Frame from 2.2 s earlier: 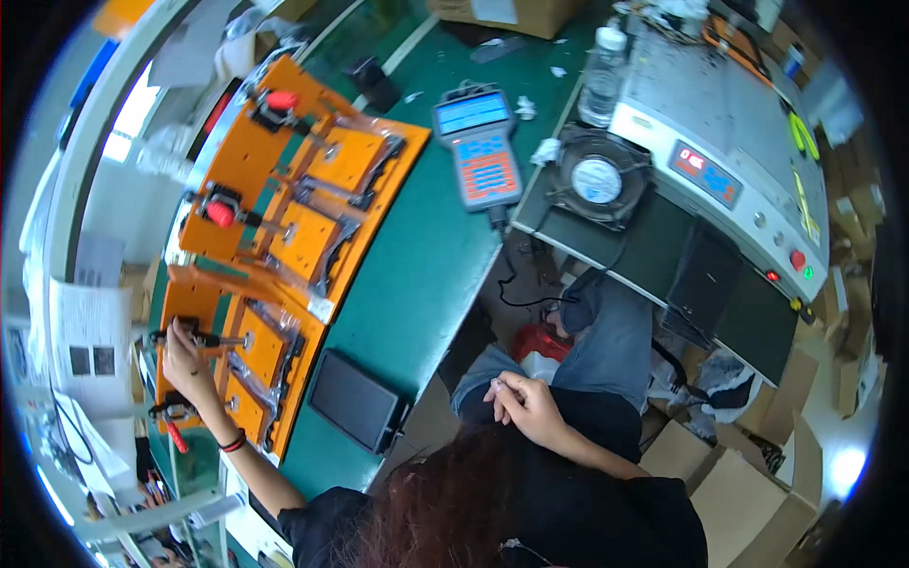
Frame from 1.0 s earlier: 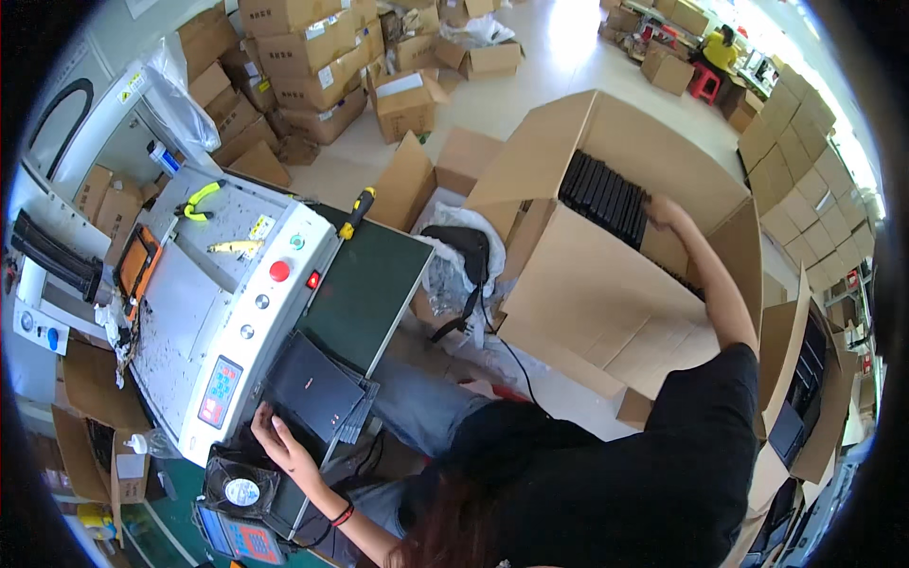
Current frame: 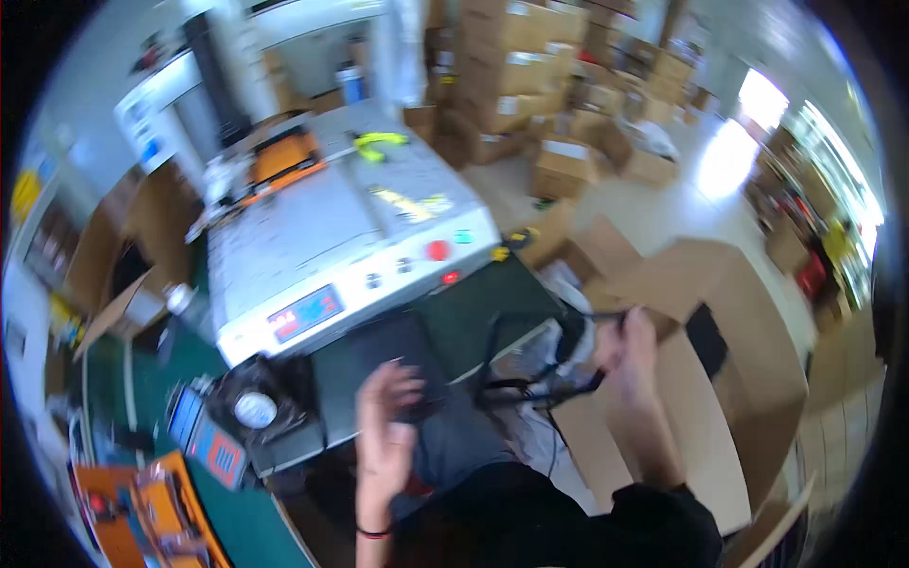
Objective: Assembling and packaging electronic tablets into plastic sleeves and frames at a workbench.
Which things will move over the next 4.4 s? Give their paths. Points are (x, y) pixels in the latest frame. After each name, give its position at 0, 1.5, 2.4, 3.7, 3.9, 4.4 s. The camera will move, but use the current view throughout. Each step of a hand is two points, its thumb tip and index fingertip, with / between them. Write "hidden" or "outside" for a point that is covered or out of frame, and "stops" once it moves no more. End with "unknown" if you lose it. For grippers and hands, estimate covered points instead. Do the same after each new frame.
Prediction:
black plastic tablet frame: (547, 358) (457, 287) (446, 295) stops
crumpled white rag: (224, 182) (224, 182) (224, 182) (224, 198) (225, 202) (218, 198)
left hand: (397, 410)/(389, 375) (226, 210)/(224, 174) (181, 172)/(186, 155) (191, 214)/(190, 203) (194, 217)/(191, 210) (163, 194)/(173, 187)
right hand: (638, 304)/(611, 324) (480, 341)/(471, 327) stops

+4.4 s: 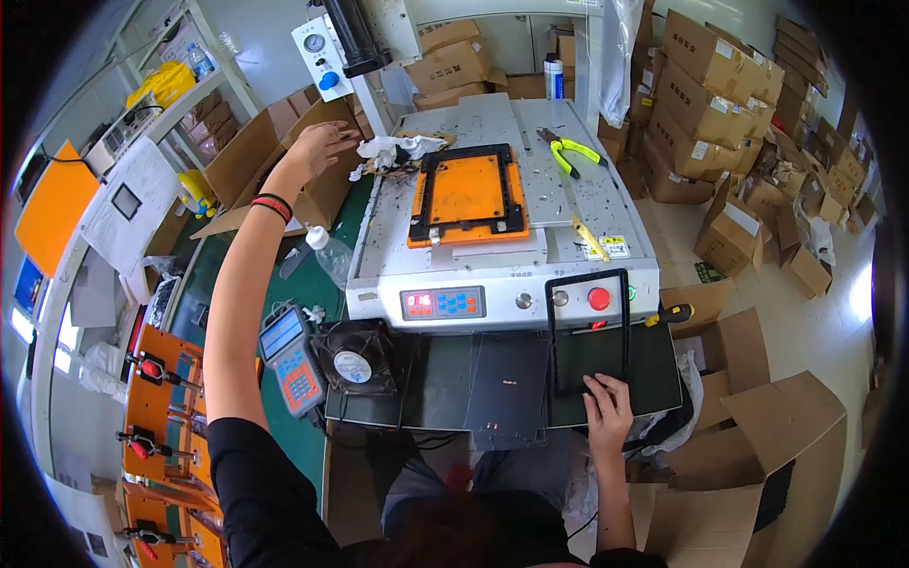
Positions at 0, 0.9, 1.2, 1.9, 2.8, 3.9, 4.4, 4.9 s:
black plastic tablet frame: (588, 332) (585, 335) (584, 335) (614, 377) (595, 383) (609, 388) (600, 382) (591, 389)
crumpled white rag: (395, 151) (401, 150) (397, 149) (389, 149) (396, 145) (380, 151) stops
left hand: (337, 128)/(349, 125) (370, 153)/(361, 132) (373, 157)/(367, 137) (362, 154)/(359, 136) (374, 150)/(359, 147) (344, 156)/(343, 144) (334, 168)/(319, 142) (469, 155)/(411, 130)
right hand: (589, 395)/(589, 380) (582, 398)/(586, 381) (582, 400)/(586, 382) (597, 443)/(605, 427) (589, 447)/(593, 430) (597, 443)/(603, 428) (591, 435)/(599, 420) (587, 443)/(591, 430)

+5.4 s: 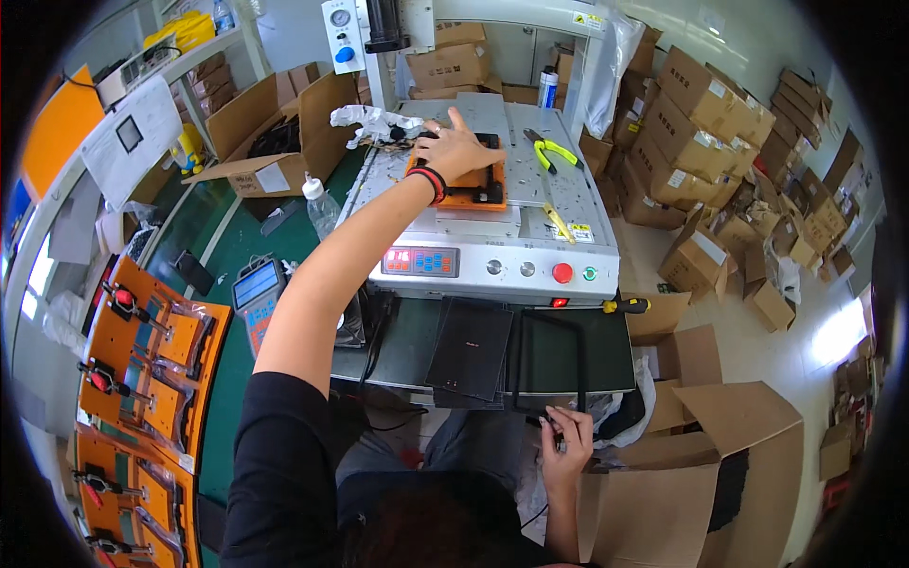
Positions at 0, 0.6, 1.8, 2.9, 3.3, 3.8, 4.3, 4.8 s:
black plastic tablet frame: (550, 364) (462, 158) (443, 154) stops
black plastic tablet frame: (463, 168) (213, 366) (411, 425) (360, 450) (345, 440) (347, 421) (365, 422) (380, 425)
flat black panel: (472, 348) (472, 348) (472, 348) (472, 348) (475, 362) (501, 340) (369, 421) (363, 419)
left hand: (504, 154)/(440, 108) (151, 404)/(182, 293) (343, 482)/(305, 388) (281, 469)/(377, 401) (285, 456)/(361, 395) (276, 438)/(352, 377) (313, 455)/(379, 408) (328, 459)/(388, 413)
right hand: (545, 424)/(550, 411) (475, 212)/(477, 197) (374, 416)/(413, 288) (555, 299)/(587, 267) (456, 412)/(466, 357) (509, 382)/(505, 351) (379, 468)/(356, 447) (372, 464)/(349, 443)

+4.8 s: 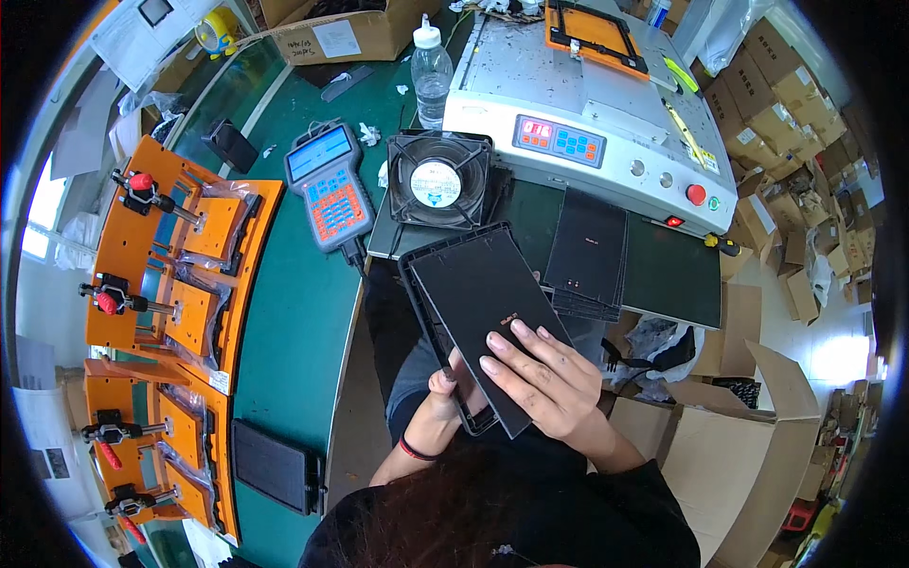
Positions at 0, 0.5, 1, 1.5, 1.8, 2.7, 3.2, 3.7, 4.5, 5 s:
black plastic tablet frame: (474, 327) (479, 326) (498, 325) (379, 335) (327, 409) (335, 394) (347, 388) (332, 432) (257, 521) (256, 522)
flat black panel: (497, 324) (480, 323) (496, 327) (339, 357) (288, 441) (295, 435) (319, 417) (306, 451) (237, 541) (239, 535)
red-handled toggle clamp: (128, 523) (128, 523) (128, 523) (128, 523) (128, 523) (128, 523) (128, 523) (128, 523) (128, 523) (109, 499)
left hand: (439, 375)/(501, 314) (407, 338)/(496, 292) (426, 326)/(520, 285) (315, 389)/(383, 276) (300, 453)/(324, 354) (356, 482)/(290, 425) (389, 447)/(333, 420) (331, 457)/(297, 445) (145, 519)/(139, 559) (72, 466)/(73, 474)
right hand: (505, 383)/(486, 357) (463, 413)/(458, 346) (476, 435)/(473, 350) (445, 444)/(418, 405) (416, 479)/(373, 447) (389, 409)/(377, 369) (396, 411)/(378, 366) (380, 441)/(365, 404) (304, 536)/(326, 546) (291, 540)/(311, 550)

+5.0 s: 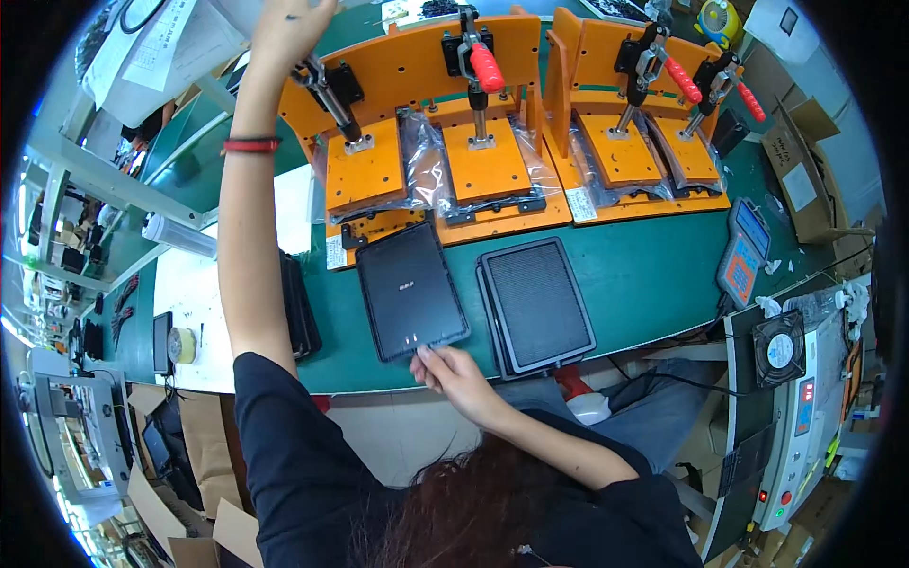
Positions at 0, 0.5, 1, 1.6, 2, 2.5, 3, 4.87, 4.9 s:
black plastic tablet frame: (412, 291) (394, 218) (394, 213) (387, 220) (399, 217) (389, 212) (406, 212) (417, 353) (418, 352)
flat black panel: (411, 288) (394, 216) (394, 212) (386, 218) (399, 216) (388, 211) (405, 211) (416, 351) (417, 350)
red-handled toggle clamp: (307, 60) (313, 104) stops
clear plastic sleeve: (402, 189) (402, 189) (331, 187) (332, 179) (329, 193) (323, 189) (353, 182) (404, 216) (404, 216)
left hand: outside (285, 102)/(263, 94) (330, 184)/(326, 191) (332, 183)/(328, 182) (323, 163)/(339, 174) (315, 148)/(351, 167) (345, 130)/(370, 126) outside outside
right hand: (421, 347)/(413, 371) (385, 229)/(374, 254) (390, 214)/(383, 238) (375, 212)/(366, 219) (386, 207)/(375, 215) (378, 211)/(370, 221) (389, 216)/(381, 228) (437, 409)/(427, 415) (437, 408)/(428, 414)

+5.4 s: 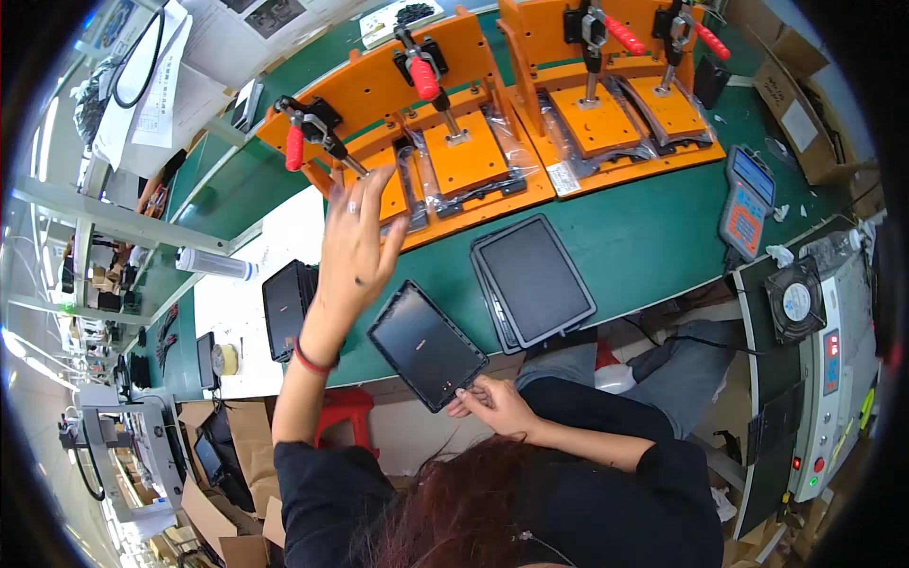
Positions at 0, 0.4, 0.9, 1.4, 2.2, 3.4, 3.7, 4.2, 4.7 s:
black plastic tablet frame: (426, 345) (500, 295) (534, 284) stops
flat black panel: (425, 345) (497, 295) (533, 282) stops
clear squeeze bottle with white nozzle: (827, 241) (827, 241) (827, 241) (827, 241) (823, 230) (518, 428) (521, 424) (604, 414) (865, 246)
left hand: (400, 214)/(383, 171) (468, 206)/(469, 180) (502, 184)/(520, 178) (514, 315)/(582, 283) (635, 293)/(679, 257) (434, 422)/(446, 399) (444, 414)/(455, 394) (451, 379)/(455, 378) (435, 382)/(436, 387)
right hand: (461, 393)/(460, 398) (531, 357)/(520, 365) (554, 337)/(546, 358) (664, 355)/(667, 334) (823, 216)/(839, 209) (478, 435)/(492, 405) (481, 430)/(497, 401) (594, 429)/(603, 374) unknown

